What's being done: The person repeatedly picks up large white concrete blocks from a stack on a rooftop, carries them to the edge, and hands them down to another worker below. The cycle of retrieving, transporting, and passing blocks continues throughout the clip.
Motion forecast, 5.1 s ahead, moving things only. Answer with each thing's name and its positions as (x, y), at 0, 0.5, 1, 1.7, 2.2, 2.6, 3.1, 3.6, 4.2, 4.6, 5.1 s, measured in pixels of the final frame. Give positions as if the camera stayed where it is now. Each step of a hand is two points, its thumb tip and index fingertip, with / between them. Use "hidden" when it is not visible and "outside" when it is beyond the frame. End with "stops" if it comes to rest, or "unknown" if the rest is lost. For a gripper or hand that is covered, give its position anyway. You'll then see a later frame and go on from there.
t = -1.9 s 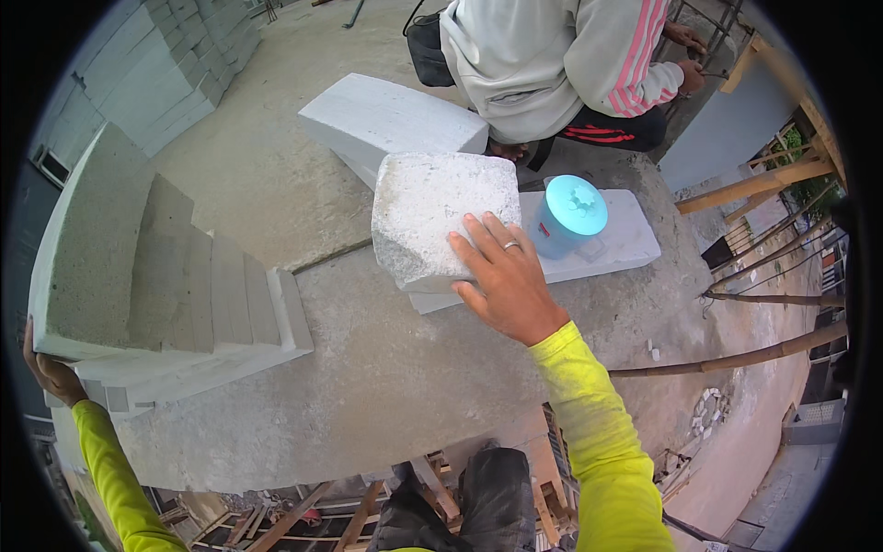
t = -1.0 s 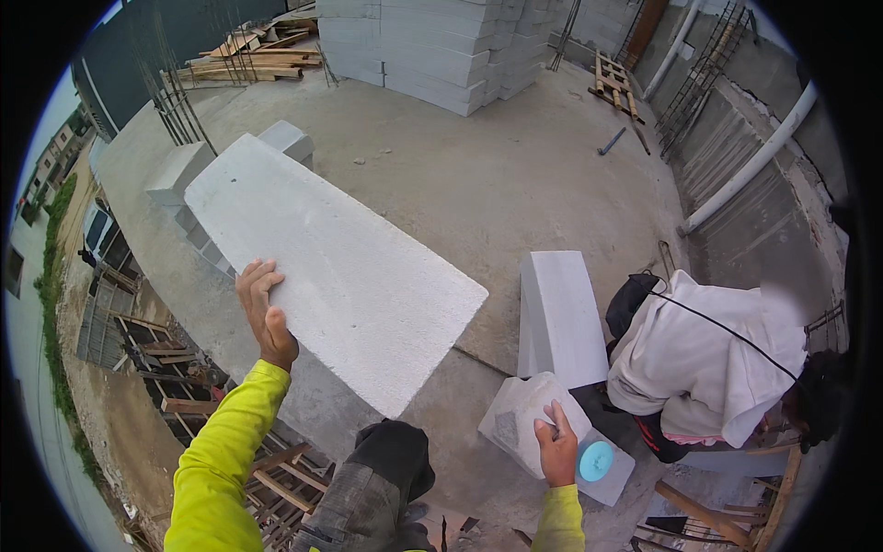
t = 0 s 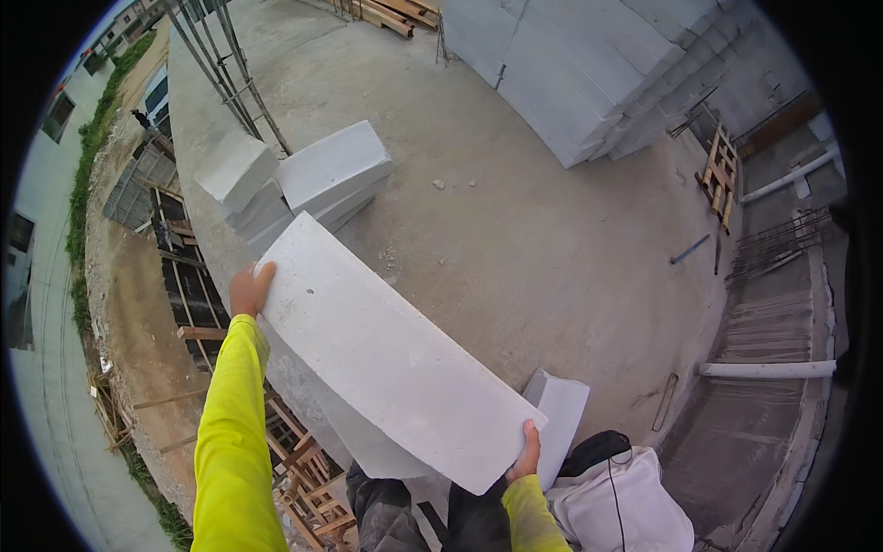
large white concrete block: (396, 356) (567, 403) (681, 309) (602, 80) (550, 33) (508, 67) (484, 82) stops
left hand: (271, 268)/(258, 266) (345, 352)/(347, 372) (499, 168)/(474, 184) (488, 18)/(460, 28) (468, 7)/(447, 16) (462, 45)/(450, 51) (454, 56)/(445, 60) (462, 65)/(450, 57) (501, 201)/(505, 226) (556, 326)/(562, 343) (487, 450)/(495, 456)
right hand: (528, 424)/(518, 413) (709, 395)/(693, 379) (778, 381)/(758, 377) (720, 158)/(702, 162) (648, 70)/(633, 79) (586, 98)/(574, 110) (538, 116)/(534, 129) (530, 118)/(539, 134) (551, 72)/(552, 78) (521, 82)/(518, 89) (410, 172)/(401, 172)

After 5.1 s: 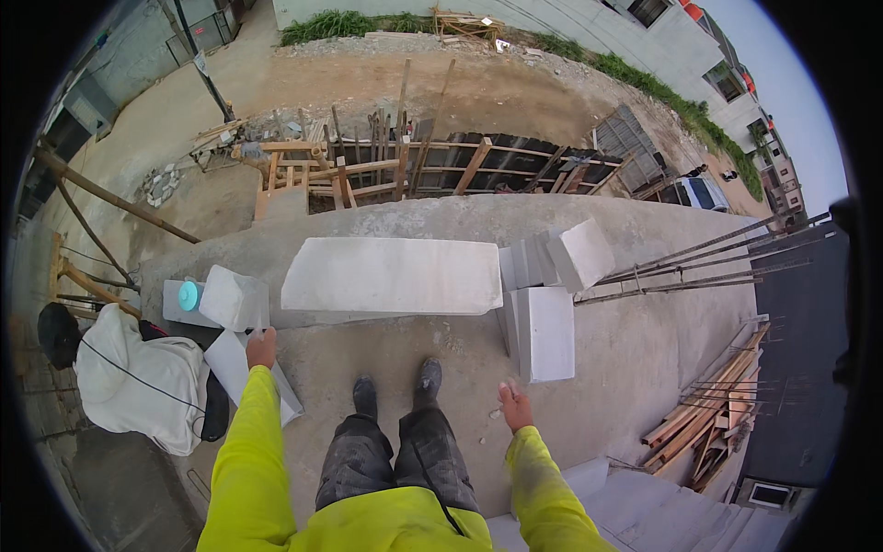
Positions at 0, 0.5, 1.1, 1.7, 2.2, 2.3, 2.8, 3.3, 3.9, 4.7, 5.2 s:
large white concrete block: (392, 275) (394, 289) (406, 358) (505, 500) (586, 537) (589, 541) (600, 523) (582, 492) (577, 488) stops
left hand: (270, 329)/(260, 332) (259, 292)/(269, 294) (265, 304)/(279, 315) (468, 329)/(439, 329) (632, 426)/(611, 419) (644, 443)/(626, 436) (642, 476)/(634, 468) (620, 465)/(613, 458) (606, 468)/(593, 465) (519, 381)/(500, 380) (344, 380)/(328, 381)
right hand: (501, 385)/(507, 381) (479, 297)/(492, 305) (509, 369)/(504, 368) outside outside outside outside (520, 529)/(509, 521) (519, 522)/(508, 514) (559, 529)/(552, 526) (557, 464)/(556, 462)

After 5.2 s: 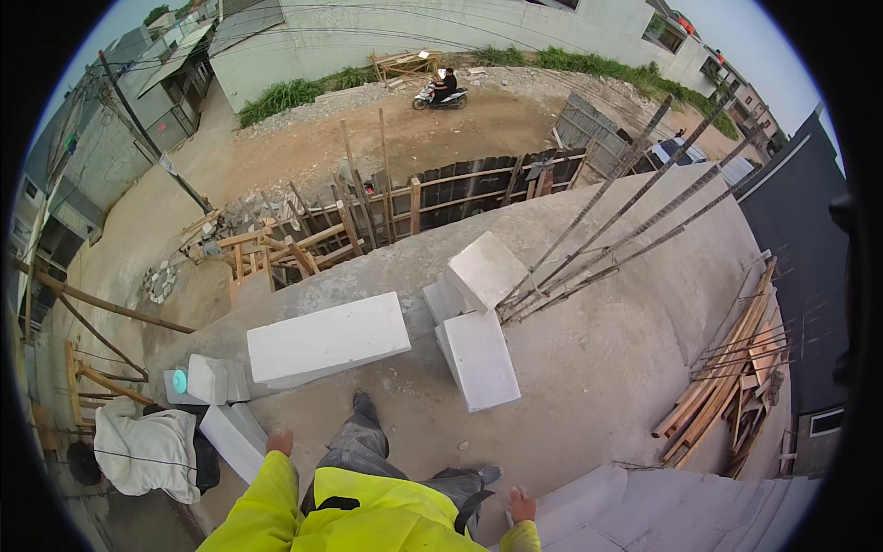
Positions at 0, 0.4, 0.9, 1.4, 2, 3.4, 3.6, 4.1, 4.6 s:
large white concrete block: (328, 338) (328, 338) (326, 343) (327, 362) (330, 389) outside outside (588, 519) (588, 508)
left hand: (292, 433)/(283, 435) (248, 402)/(237, 408) (258, 371)/(248, 378) (254, 366)/(254, 376) (236, 392)/(252, 397) (638, 454)/(625, 454) (653, 466)/(641, 466) (643, 468)/(633, 466) (635, 477)/(629, 470)
right hand: (512, 490)/(516, 487) (428, 367)/(443, 362) (400, 315)/(422, 314) (423, 352)/(426, 359) (451, 357)/(440, 366) outside outside outside outside/(512, 548)

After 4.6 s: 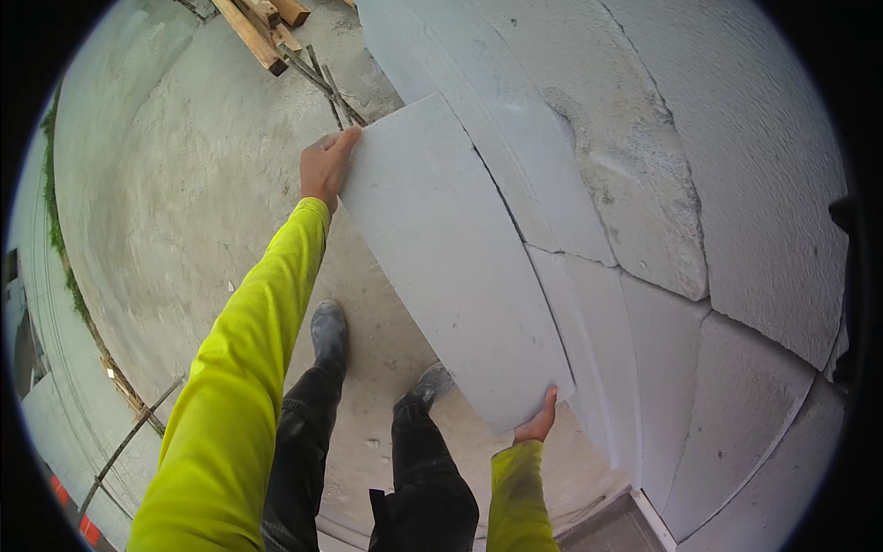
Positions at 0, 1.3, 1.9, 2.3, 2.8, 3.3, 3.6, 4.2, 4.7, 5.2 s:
large white concrete block: (453, 262) (489, 284) stops
large white concrete block: outside outside outside outside outside outside outside outside outside (488, 430)
left hand: (351, 131)/(344, 141) outside outside outside outside/(392, 551) outside outside outside outside/(275, 547) (268, 212)/(278, 228)
right hand: (556, 388)/(544, 381) (443, 538)/(456, 508) (286, 540)/(288, 524) (270, 517)/(277, 500) (270, 517)/(281, 502) outside outside outside outside (567, 515)/(552, 492)

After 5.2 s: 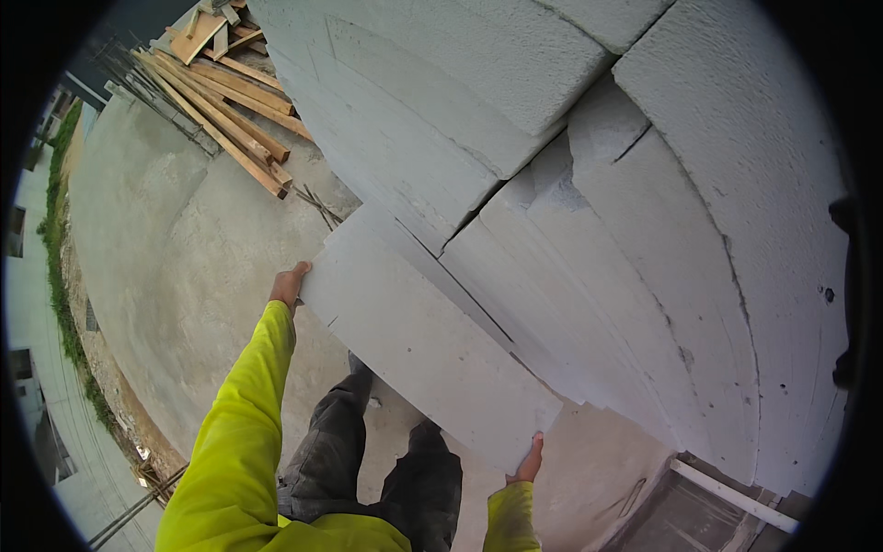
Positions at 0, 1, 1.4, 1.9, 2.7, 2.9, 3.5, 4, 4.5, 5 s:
large white concrete block: (428, 345) (414, 292) (424, 278) stops
large white concrete block: (377, 549) (377, 549) (377, 549) (377, 549) (377, 549) (377, 549) (388, 550) outside outside outside
left hand: (306, 264)/(310, 275) (363, 315)/(379, 313) (325, 366)/(316, 361) outside outside outside outside outside outside outside
right hand: (541, 437)/(527, 426) (525, 382)/(512, 371) (504, 398)/(510, 396) (519, 399)/(523, 385) (380, 548)/(378, 530) (346, 551)/(346, 535) (331, 544)/(326, 530) (326, 547)/(330, 537) outside outside

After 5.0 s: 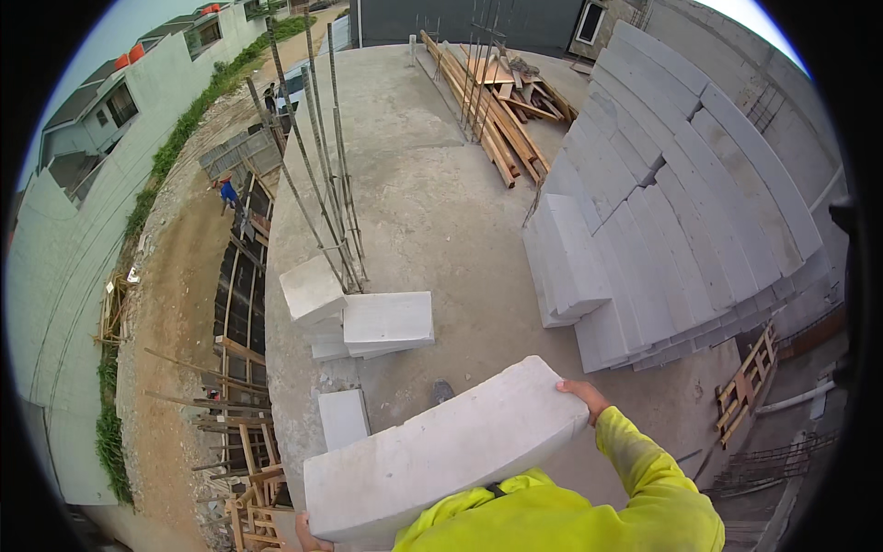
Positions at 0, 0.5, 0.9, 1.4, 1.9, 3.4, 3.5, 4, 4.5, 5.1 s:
large white concrete block: (444, 453) (549, 350) (591, 302) (580, 243) (576, 234) (581, 238) (581, 238) (581, 238) hidden hidden
left hand: (303, 508)/(315, 497) (394, 299)/(403, 306) (506, 216)/(506, 231) (540, 176)/(533, 187) (537, 178)/(538, 190) (428, 432)/(429, 446) (455, 438)/(456, 450) (410, 546)/(415, 546) outside (380, 511)/(389, 516)
right hand: (558, 384)/(549, 384) (643, 382)/(627, 385) (662, 384)/(649, 385) (630, 314)/(620, 320) (616, 304)/(608, 309) (605, 312)/(606, 317) (603, 318)/(604, 321) (528, 364)/(526, 360) (400, 379)/(409, 370) (350, 390)/(357, 376)

